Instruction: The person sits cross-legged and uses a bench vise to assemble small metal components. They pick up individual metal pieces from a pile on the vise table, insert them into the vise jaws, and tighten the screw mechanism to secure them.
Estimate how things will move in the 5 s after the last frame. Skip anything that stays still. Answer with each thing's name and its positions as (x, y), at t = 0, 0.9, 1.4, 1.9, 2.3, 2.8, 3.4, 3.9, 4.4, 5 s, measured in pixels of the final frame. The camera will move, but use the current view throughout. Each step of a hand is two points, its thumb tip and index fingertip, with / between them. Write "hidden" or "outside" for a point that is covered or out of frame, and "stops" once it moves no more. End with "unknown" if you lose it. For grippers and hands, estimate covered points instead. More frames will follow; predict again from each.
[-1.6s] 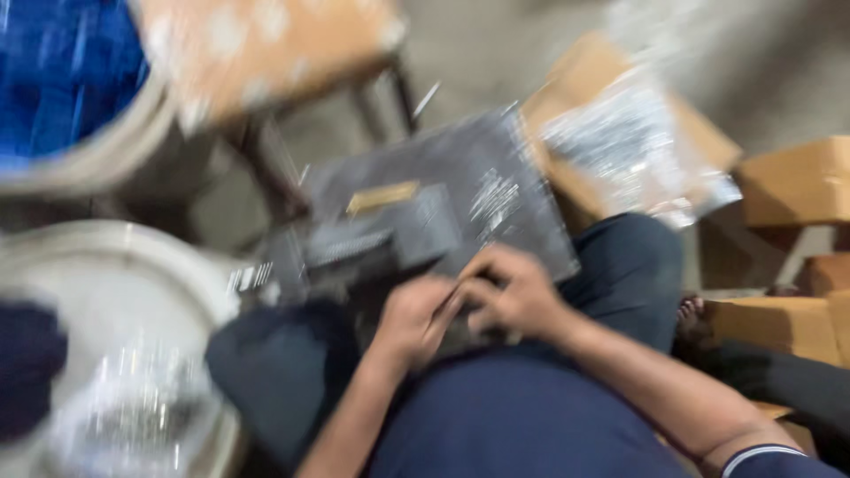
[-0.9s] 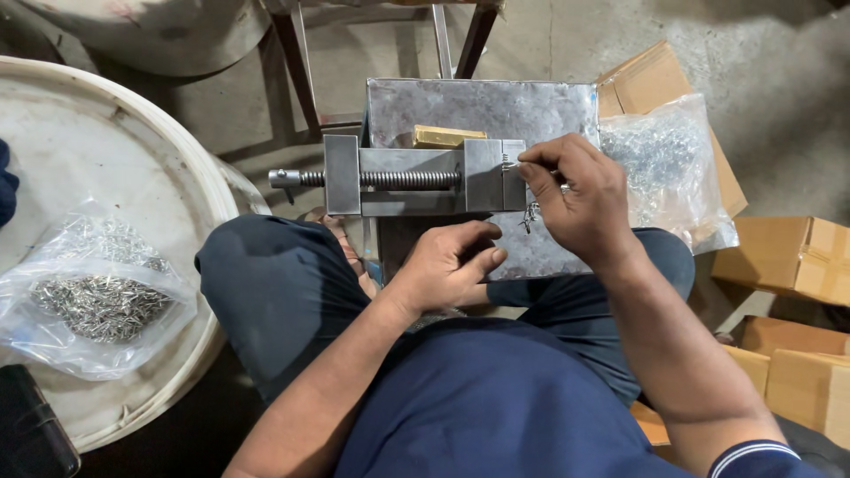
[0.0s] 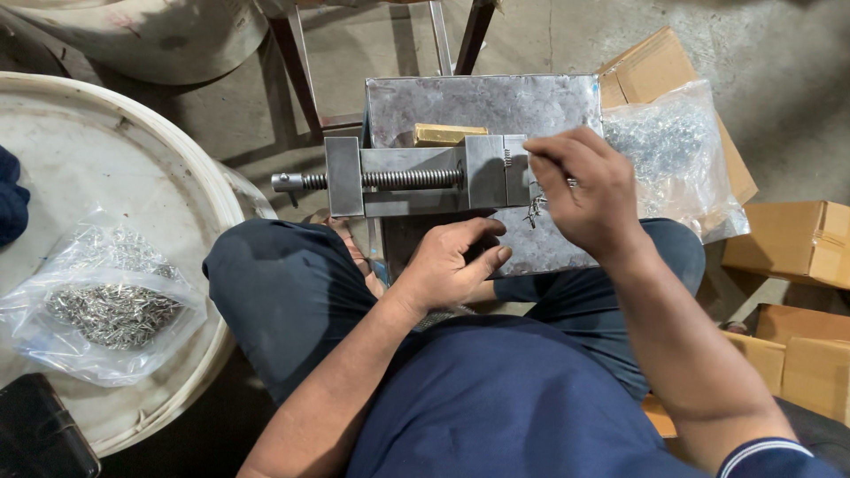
steel vise screw handle: (287, 183) (267, 186) (262, 183) (276, 176) stops
small bent metal pin: hidden hidden hidden (527, 225) (526, 223) (503, 244) (522, 177) (506, 150) stops
left hand: (508, 252)/(504, 227) (270, 186)/(269, 169) (266, 183)/(250, 165) (488, 272)/(483, 257) (495, 258)/(488, 242) (489, 257)/(496, 243) (505, 253)/(499, 230) stops
right hand: (534, 157)/(531, 145) (557, 213)/(563, 203) (559, 209)/(564, 203) (534, 235)/(534, 227) (533, 234)/(535, 225) (512, 248)/(509, 251) (532, 179)/(541, 173) (517, 153)/(522, 148) (515, 145)/(520, 139) (512, 144)/(518, 138)

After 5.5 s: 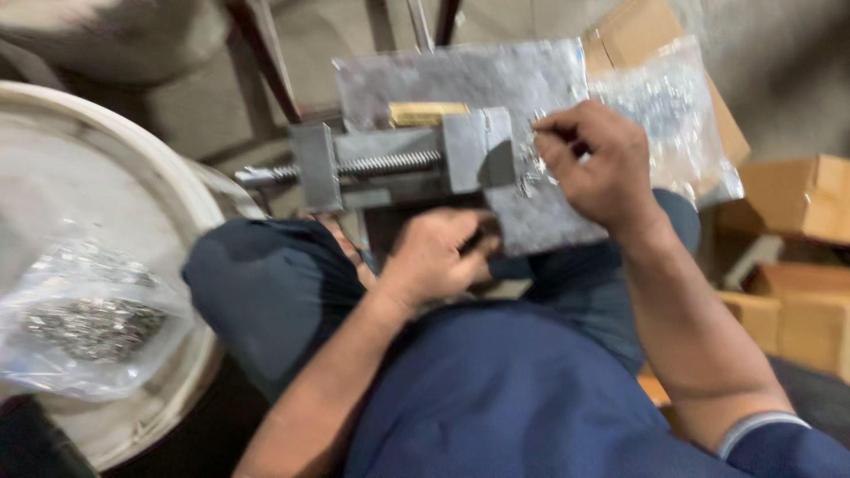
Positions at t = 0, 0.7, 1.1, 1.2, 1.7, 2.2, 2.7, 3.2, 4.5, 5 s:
small bent metal pin: hidden (539, 178) (508, 227) (498, 224) (490, 223) (493, 135) (489, 133) hidden hidden hidden
small bent metal pin: hidden hidden hidden hidden hidden hidden hidden (537, 191) (506, 213) (499, 220)
left hand: (495, 243)/(488, 218) (498, 247)/(490, 222) (497, 241)/(493, 215) (495, 239)/(490, 226) (485, 241)/(479, 237) (491, 237)/(487, 213) (492, 238)/(486, 215) (490, 245)/(484, 221) (499, 241)/(495, 200) (493, 229)/(488, 222)
right hand: (542, 135)/(543, 124) (552, 183)/(555, 177) (528, 220)/(524, 220) (519, 219)/(516, 218) (501, 231)/(504, 220) (509, 134)/(510, 127) (502, 137)/(500, 129) (550, 195)/(551, 187) (521, 211)/(519, 213) (513, 215)/(512, 219)

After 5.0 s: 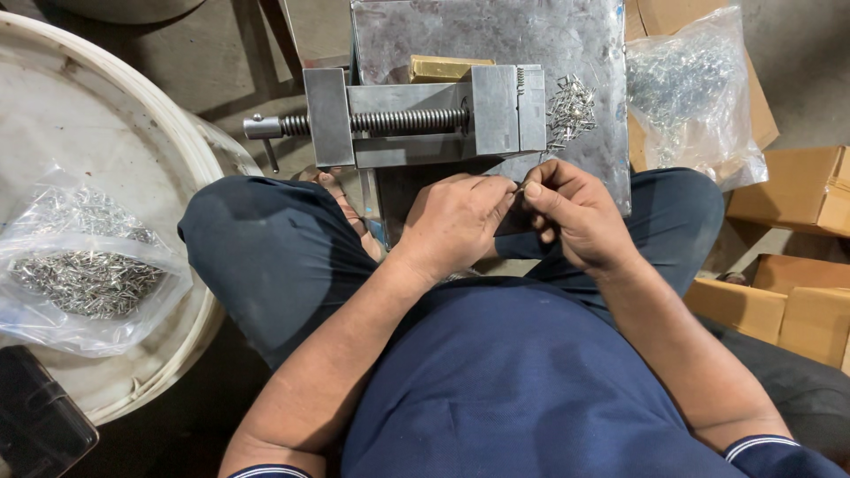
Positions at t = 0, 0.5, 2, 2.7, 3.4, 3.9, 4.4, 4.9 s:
small bent metal pin: (518, 190) (513, 190) (522, 85) hidden hidden hidden hidden hidden
small bent metal pin: hidden hidden hidden hidden (517, 198) (522, 192) (514, 194) (537, 164)
left hand: (513, 198)/(507, 191) (510, 197)/(508, 189) (513, 205)/(510, 179) (511, 208)/(508, 184) (509, 204)/(508, 182) (508, 205)/(508, 182) (522, 214)/(502, 213) (515, 212)/(510, 190)
right hand: (533, 186)/(531, 190) (521, 192)/(525, 188) (535, 85)/(536, 76) (563, 179)/(564, 168) (530, 215)/(527, 200) (526, 214)/(534, 206) (529, 195)/(527, 188) (547, 160)/(554, 156)

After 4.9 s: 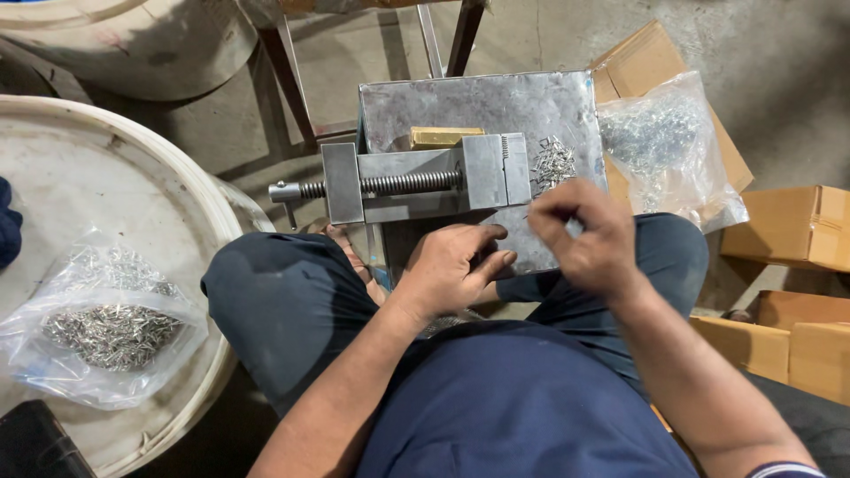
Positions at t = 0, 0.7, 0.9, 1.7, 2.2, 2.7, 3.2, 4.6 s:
small bent metal pin: (526, 215) (507, 160) (505, 165) hidden hidden hidden hidden hidden
small bent metal pin: hidden hidden hidden hidden hidden (435, 251) (500, 247) (515, 202)
left hand: (509, 259)/(503, 239) (511, 260)/(504, 238) (508, 260)/(501, 236) (455, 261)/(447, 232) (466, 256)/(457, 244) (452, 249)/(444, 250) (502, 253)/(487, 261) (499, 240)/(499, 249)
right hand: (534, 212)/(540, 209) (517, 166)/(517, 157) (539, 169)/(538, 158) (511, 240)/(519, 233) (460, 257)/(453, 260) (467, 257)/(465, 255) (512, 255)/(506, 246) (523, 208)/(523, 198)

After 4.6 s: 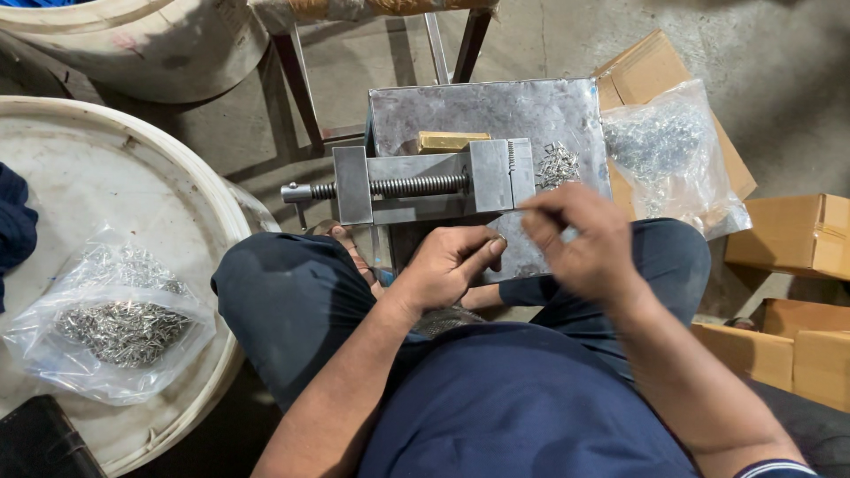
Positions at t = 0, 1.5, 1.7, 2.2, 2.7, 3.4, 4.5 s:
small bent metal pin: (517, 208) (514, 165) (512, 167) hidden hidden hidden hidden
left hand: (501, 246)/(501, 255) (506, 258)/(507, 239) (507, 257)/(508, 238) (504, 278)/(502, 255) (499, 287)/(499, 262) (486, 272)/(478, 249) (533, 236)/(533, 228)
right hand: (525, 215)/(525, 205) (527, 168)/(526, 158) (532, 169)/(529, 155) (567, 207)/(570, 197) (552, 207)/(550, 195) (539, 218)/(540, 211) (553, 218)/(547, 222)

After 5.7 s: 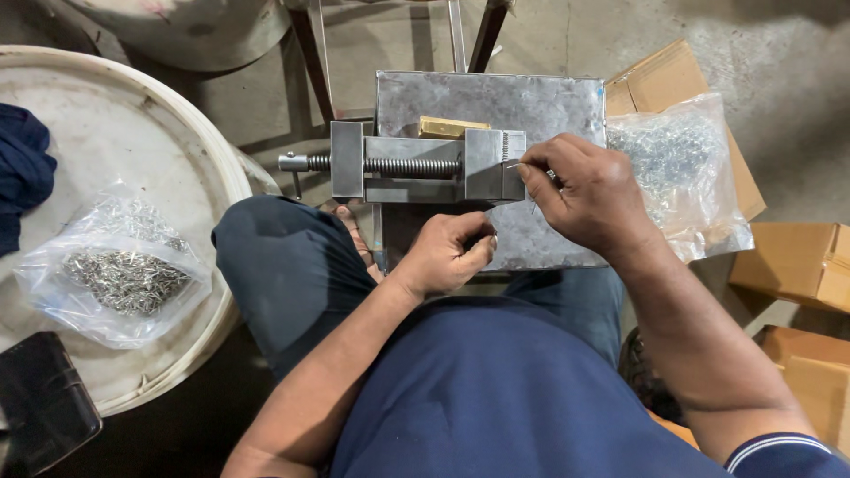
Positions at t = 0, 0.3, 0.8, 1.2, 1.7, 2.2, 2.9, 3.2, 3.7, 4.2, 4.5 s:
small bent metal pin: (511, 163) (507, 178) (513, 177) (496, 238) (517, 200) (506, 177) (506, 181) (506, 181) (506, 181) (506, 181) hidden
small bent metal pin: hidden hidden hidden hidden hidden hidden (537, 210) (536, 205) (507, 236) (515, 219) (511, 174)
left hand: (492, 242)/(488, 246) (491, 244)/(486, 246) (490, 241)/(485, 243) (496, 257)/(483, 250) (502, 245)/(494, 237) (499, 243)/(493, 237) (495, 245)/(488, 240) (495, 245)/(487, 241) (511, 252)/(504, 240) (504, 240)/(504, 224) (506, 243)/(501, 219)
right hand: (523, 168)/(527, 163) (517, 181)/(525, 177) (526, 186)/(528, 174) (503, 247)/(506, 235) (530, 204)/(534, 200) (518, 175)/(522, 169) (542, 216)/(549, 207) (531, 213)/(542, 203) (516, 239)/(519, 230) (524, 225)/(531, 218) (520, 180)/(523, 171)

